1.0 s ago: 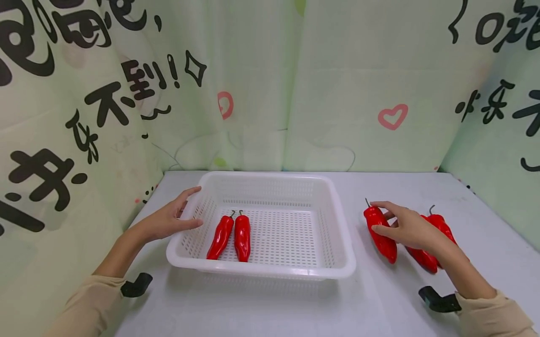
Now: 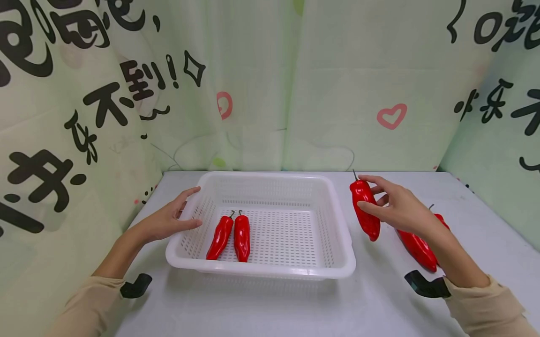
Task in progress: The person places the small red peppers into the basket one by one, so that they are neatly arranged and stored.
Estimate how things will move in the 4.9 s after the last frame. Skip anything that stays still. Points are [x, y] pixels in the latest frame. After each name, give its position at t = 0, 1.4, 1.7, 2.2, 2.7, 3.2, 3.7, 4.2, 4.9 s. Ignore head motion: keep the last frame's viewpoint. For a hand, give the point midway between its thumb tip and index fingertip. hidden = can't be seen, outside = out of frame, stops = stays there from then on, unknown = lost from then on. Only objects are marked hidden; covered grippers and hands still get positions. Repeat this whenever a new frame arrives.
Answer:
small red pepper: [365, 209] [334, 188] [331, 187] [320, 184] [304, 179] [291, 179] [278, 186] [269, 198] [263, 213]
right hand: [365, 192] [335, 171] [331, 170] [321, 167] [306, 163] [292, 163] [280, 170] [270, 182] [264, 201]

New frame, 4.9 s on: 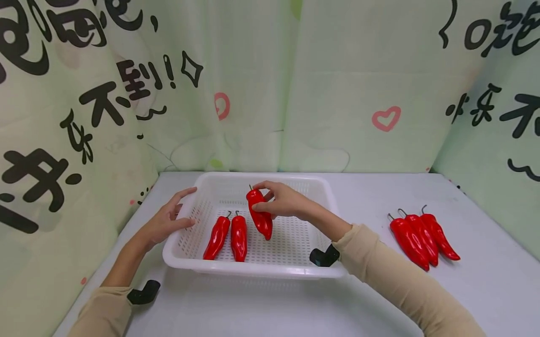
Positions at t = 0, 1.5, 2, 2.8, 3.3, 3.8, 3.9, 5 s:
small red pepper: [260, 213] [250, 237] stops
left hand: [205, 204] [205, 205] [204, 204] [203, 208] [204, 210] [208, 215] [208, 215] [216, 196]
right hand: [261, 201] [261, 225] [264, 213] [298, 182] [336, 200] [359, 210] [361, 210] [394, 206]

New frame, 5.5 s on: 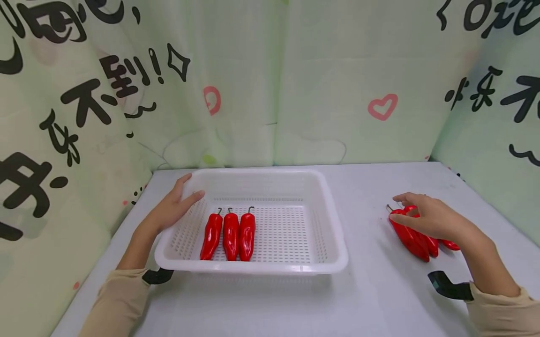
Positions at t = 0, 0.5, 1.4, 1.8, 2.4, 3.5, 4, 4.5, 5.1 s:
small red pepper: [409, 236] [409, 236] [399, 235] [397, 237] [392, 233] [383, 210] [370, 197] [357, 187] [337, 186]
right hand: [397, 210] [399, 214] [397, 222] [391, 225] [386, 220] [381, 195] [370, 182] [358, 172] [337, 169]

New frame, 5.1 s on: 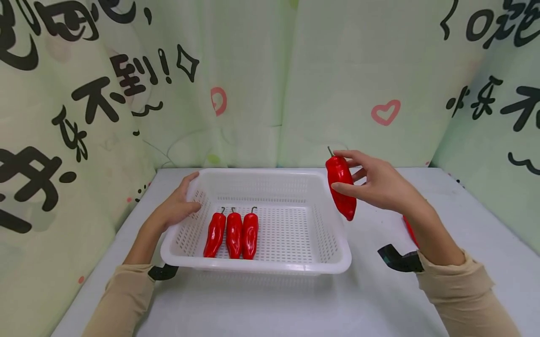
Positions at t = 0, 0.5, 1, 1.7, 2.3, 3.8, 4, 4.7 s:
small red pepper: [342, 187] [315, 182] [295, 183] [275, 194] [267, 203] [266, 235] stops
right hand: [341, 171] [315, 167] [296, 169] [275, 180] [268, 190] [270, 219] [271, 214] [276, 176]

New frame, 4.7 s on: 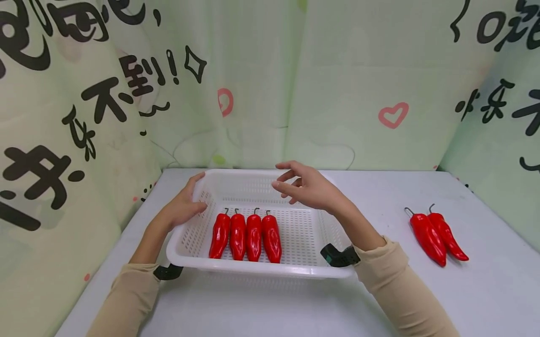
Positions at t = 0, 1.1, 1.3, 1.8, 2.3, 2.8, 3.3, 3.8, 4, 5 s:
right hand: [282, 178] [302, 173] [308, 176] [322, 181] [339, 181] [368, 171] [385, 170] [406, 177] [410, 181] [428, 215]

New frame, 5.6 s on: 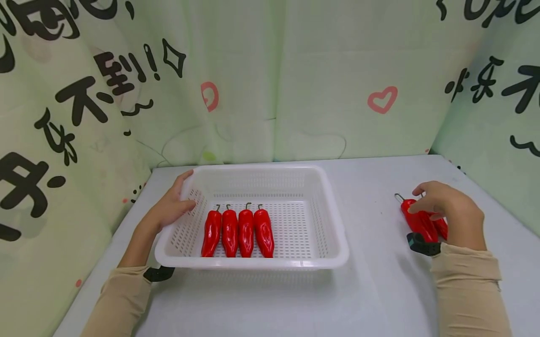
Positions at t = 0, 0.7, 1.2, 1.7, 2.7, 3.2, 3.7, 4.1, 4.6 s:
small red pepper: [419, 222] [412, 222] [407, 211] [397, 202] [364, 189] [353, 189] [338, 189] [337, 186] [320, 180]
right hand: [418, 205] [408, 211] [405, 198] [397, 188] [362, 170] [354, 169] [342, 168] [340, 164] [324, 158]

